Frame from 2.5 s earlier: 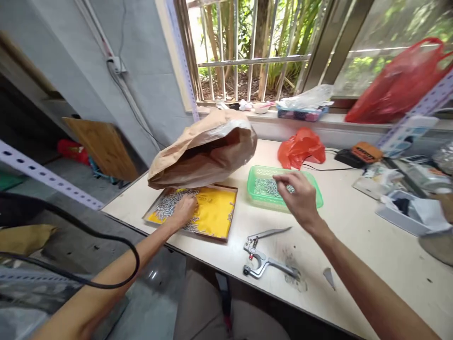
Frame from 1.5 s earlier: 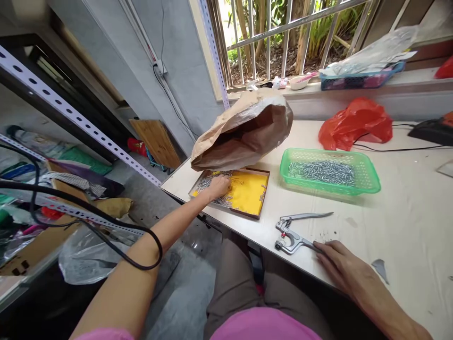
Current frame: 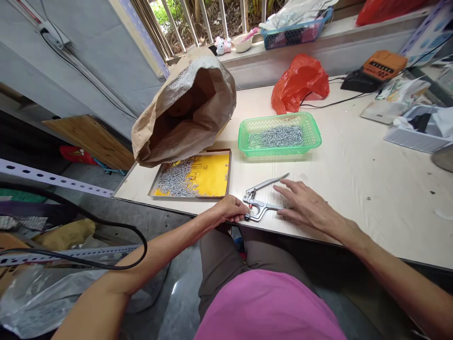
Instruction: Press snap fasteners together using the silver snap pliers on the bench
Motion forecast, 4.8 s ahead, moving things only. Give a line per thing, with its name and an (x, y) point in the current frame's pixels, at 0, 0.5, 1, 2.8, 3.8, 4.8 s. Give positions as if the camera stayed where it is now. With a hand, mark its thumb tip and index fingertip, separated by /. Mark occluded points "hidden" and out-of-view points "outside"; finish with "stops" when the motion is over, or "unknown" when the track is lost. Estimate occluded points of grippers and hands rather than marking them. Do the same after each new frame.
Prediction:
silver snap pliers: (263, 204) (262, 204) (264, 204) (257, 209) (256, 214) (256, 214)
left hand: (253, 212)/(249, 216) (254, 211)/(248, 216) (256, 208)/(253, 203) unknown
right hand: (279, 211)/(274, 191) (276, 212)/(270, 185) (278, 208)/(270, 191) (243, 215)/(246, 219) (213, 172)/(213, 172) (200, 182)/(198, 179)

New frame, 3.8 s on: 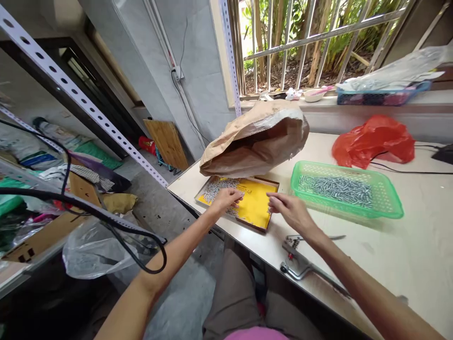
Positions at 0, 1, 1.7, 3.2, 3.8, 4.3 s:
silver snap pliers: (307, 263) (307, 263) (308, 257) (318, 258) (330, 265) (312, 255)
left hand: (243, 194)/(243, 199) (245, 206)/(242, 205) (296, 255)/(288, 261) (315, 269)/(314, 249) (327, 273)/(323, 259) (327, 283)/(336, 278)
right hand: (270, 199)/(266, 198) (249, 202)/(247, 198) (336, 280)/(325, 270) (329, 271)/(325, 252) (337, 275)/(337, 271) (344, 258)/(342, 259)

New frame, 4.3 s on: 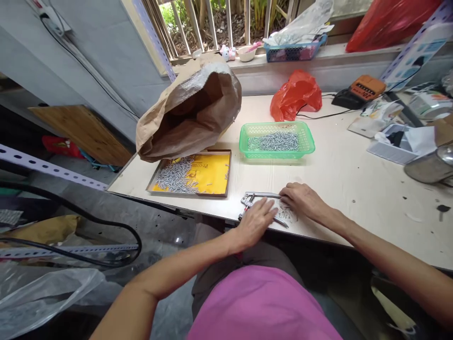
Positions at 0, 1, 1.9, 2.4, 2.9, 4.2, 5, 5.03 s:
silver snap pliers: (260, 203) (255, 209) (259, 209) (260, 209) (260, 209) (261, 199) (252, 206) (250, 207)
left hand: (273, 218)/(278, 212) (208, 186)/(209, 192) (250, 209)/(243, 216) (248, 213)/(241, 217) (248, 212)/(241, 218) (272, 212)/(273, 209) (219, 201)/(224, 200) (210, 195)/(214, 194)
right hand: (282, 196)/(282, 197) (251, 140)/(251, 138) (274, 216)/(275, 220) (272, 215)/(272, 189) (274, 214)/(270, 189) (278, 202)/(279, 198) (236, 208)/(238, 211) (235, 207)/(236, 210)

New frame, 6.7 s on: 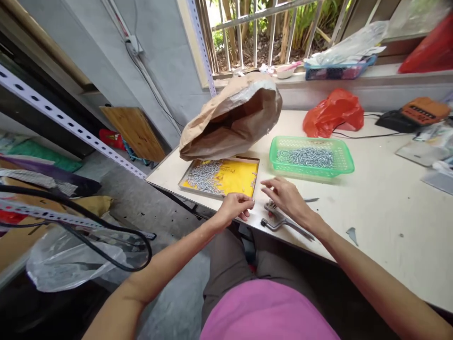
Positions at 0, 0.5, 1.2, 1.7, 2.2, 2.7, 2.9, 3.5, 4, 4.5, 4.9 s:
silver snap pliers: (281, 217) (286, 216) (287, 218) (285, 218) (286, 216) (300, 213) (299, 212) (285, 216) (281, 216) stops
left hand: (255, 202)/(254, 204) (271, 216)/(266, 220) (273, 222)/(268, 223) (278, 225)/(268, 225) (274, 218)/(267, 223) (298, 222)/(297, 209) (301, 218)/(294, 214) (307, 237)/(314, 233) (308, 248)/(307, 245) (236, 188)/(238, 190) (220, 185)/(220, 187)
right hand: (264, 191)/(261, 187) (306, 229)/(300, 231) (296, 230)/(293, 198) (297, 228)/(295, 201) (299, 224)/(298, 206) (300, 225)/(301, 210) (299, 216)/(304, 216) (310, 202)/(308, 203) (266, 217)/(269, 221) (300, 155)/(298, 149) (281, 181)/(278, 178)

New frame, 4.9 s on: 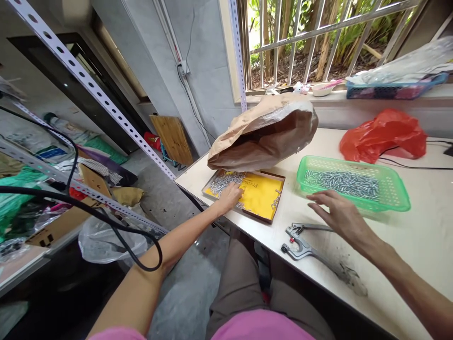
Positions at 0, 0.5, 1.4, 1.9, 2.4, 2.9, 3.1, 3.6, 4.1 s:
silver snap pliers: (308, 247) (308, 247) (308, 247) (311, 243) (314, 243) (311, 244) (312, 243) (327, 246) (326, 244)
left hand: (241, 195)/(241, 197) (250, 195)/(251, 197) (267, 216)/(267, 214) (294, 239)/(287, 242) (293, 245)/(289, 245) (293, 247)/(289, 248) (295, 243)/(286, 246) (324, 256)/(322, 239) (324, 254)/(325, 243)
right hand: (311, 204)/(306, 200) (250, 193)/(251, 195) (278, 206)/(272, 198) (331, 260)/(324, 259) (333, 259)/(327, 261) (325, 260)/(325, 224) (327, 258)/(327, 236) (334, 258)/(338, 251) (334, 257)/(338, 247)

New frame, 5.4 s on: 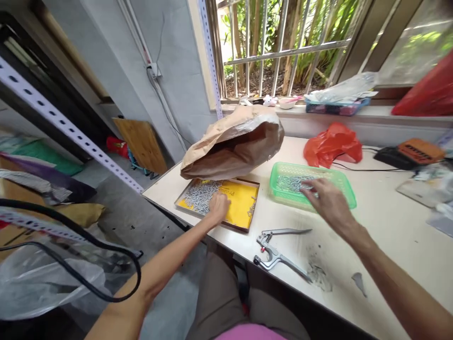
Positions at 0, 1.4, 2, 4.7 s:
left hand: (229, 201)/(226, 204) (269, 260)/(266, 260) (272, 262)/(266, 261) (312, 298)/(315, 282)
right hand: (304, 188)/(302, 185) (294, 265)/(292, 249) (296, 268)/(296, 230) (264, 246)/(264, 252)

